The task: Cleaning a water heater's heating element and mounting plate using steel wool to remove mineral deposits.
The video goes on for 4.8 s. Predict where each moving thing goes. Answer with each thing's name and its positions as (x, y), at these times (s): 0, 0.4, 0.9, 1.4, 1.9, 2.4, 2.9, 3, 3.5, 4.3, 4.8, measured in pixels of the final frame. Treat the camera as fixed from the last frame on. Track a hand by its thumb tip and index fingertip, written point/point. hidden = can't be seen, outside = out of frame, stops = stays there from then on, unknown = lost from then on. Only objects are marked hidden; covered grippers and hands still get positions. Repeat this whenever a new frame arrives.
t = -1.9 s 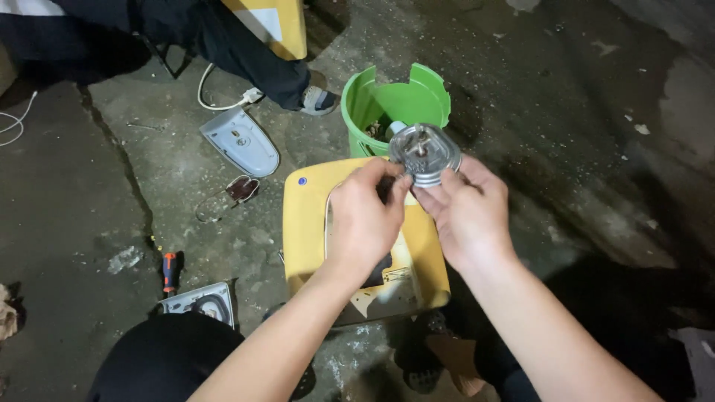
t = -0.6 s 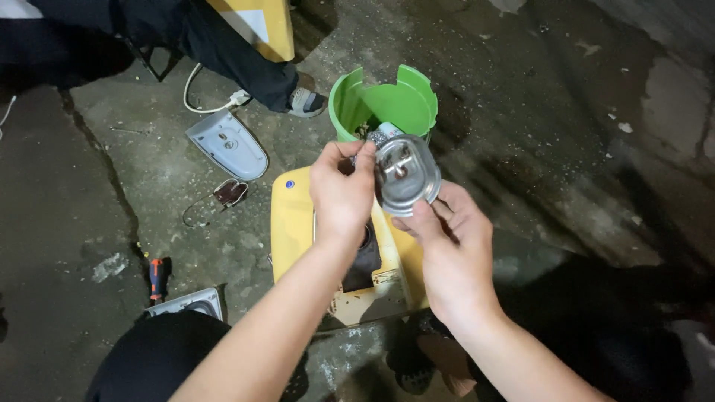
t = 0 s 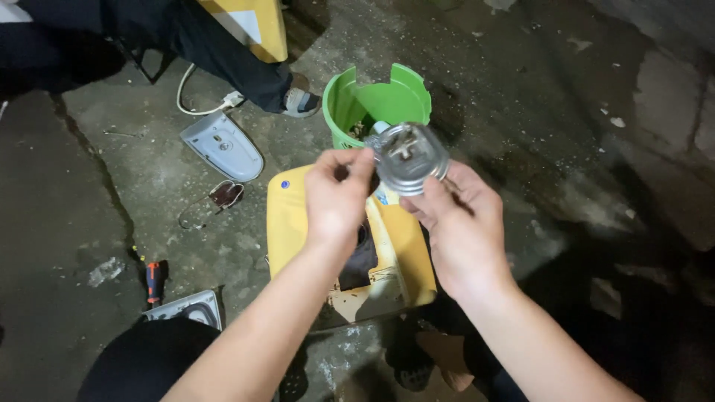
metal heating element with oval mounting plate: (410, 160) (409, 152) (378, 146) (376, 160) (381, 145) (371, 166) (399, 132) (435, 131) (390, 161) (388, 181) (399, 177)
wad of steel wool: (370, 151) (358, 142) (343, 132) (335, 125) (276, 106) (341, 121) (323, 137) (310, 126) (348, 159) (353, 149) (362, 154)
left hand: (376, 161)/(375, 164) (381, 167)/(376, 172) (343, 134)/(333, 139) (337, 137)/(329, 134) (275, 117)/(270, 112) (342, 158)/(347, 146) (324, 149)/(330, 155) (308, 153)/(313, 145) (333, 171)/(342, 151) (343, 163)/(347, 147) (353, 171)/(356, 156)
right hand: (432, 174)/(427, 159) (424, 174)/(422, 167) (392, 162)/(393, 152) (369, 212)/(379, 153) (370, 153)/(375, 180) (386, 186)/(383, 167) (416, 180)/(409, 174) (436, 164)/(428, 161) (395, 182)/(399, 188) (395, 199)/(403, 203) (409, 202)/(417, 202)

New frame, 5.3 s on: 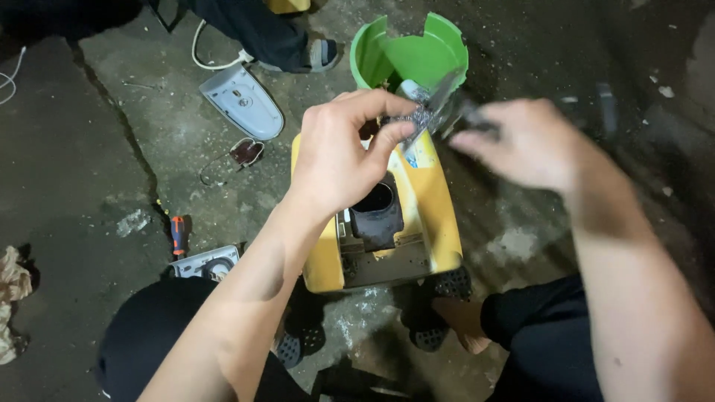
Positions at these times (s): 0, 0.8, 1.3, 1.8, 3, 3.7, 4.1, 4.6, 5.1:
metal heating element with oval mounting plate: (463, 113) (424, 141) (467, 119) (442, 151) (437, 141) (424, 153) (421, 147) (485, 181) (490, 180)
wad of steel wool: (416, 117) (383, 123) (397, 116) (394, 91) (389, 94) (360, 68) (353, 87) hidden hidden
left hand: (401, 131)/(407, 113) (376, 130)/(386, 119) (381, 119)/(387, 111) (394, 114)/(397, 103) (388, 122)/(394, 118) (353, 82)/(344, 71) (343, 93)/(354, 67) (397, 185)/(433, 169) (424, 216)/(433, 198)
right hand: (462, 149)/(470, 147) (438, 167)/(435, 116) (465, 150)/(474, 128) (415, 154)/(428, 156) (410, 152)/(421, 154) (401, 170)/(414, 161) (403, 163)/(421, 151) (446, 162)/(460, 158) (449, 166)/(456, 161)

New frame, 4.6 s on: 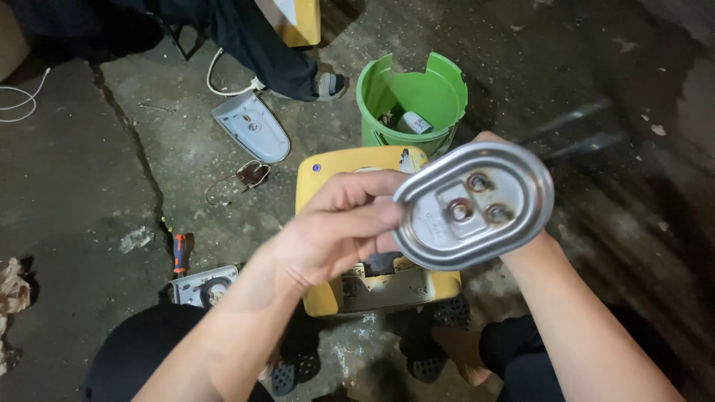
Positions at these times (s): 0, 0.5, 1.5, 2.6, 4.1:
metal heating element with oval mounting plate: (475, 204) (480, 204) (430, 216) (438, 166) (406, 196)
wad of steel wool: hidden hidden (390, 169) (358, 150) (389, 153)
left hand: (393, 207)/(427, 193) (418, 236)/(427, 219) (382, 179)/(387, 160) (352, 156)/(352, 146) (369, 160)/(388, 140)
right hand: (440, 185)/(453, 183) (443, 189)/(450, 186) (444, 185)/(445, 206) (426, 194)/(449, 180) (402, 196)/(392, 181)

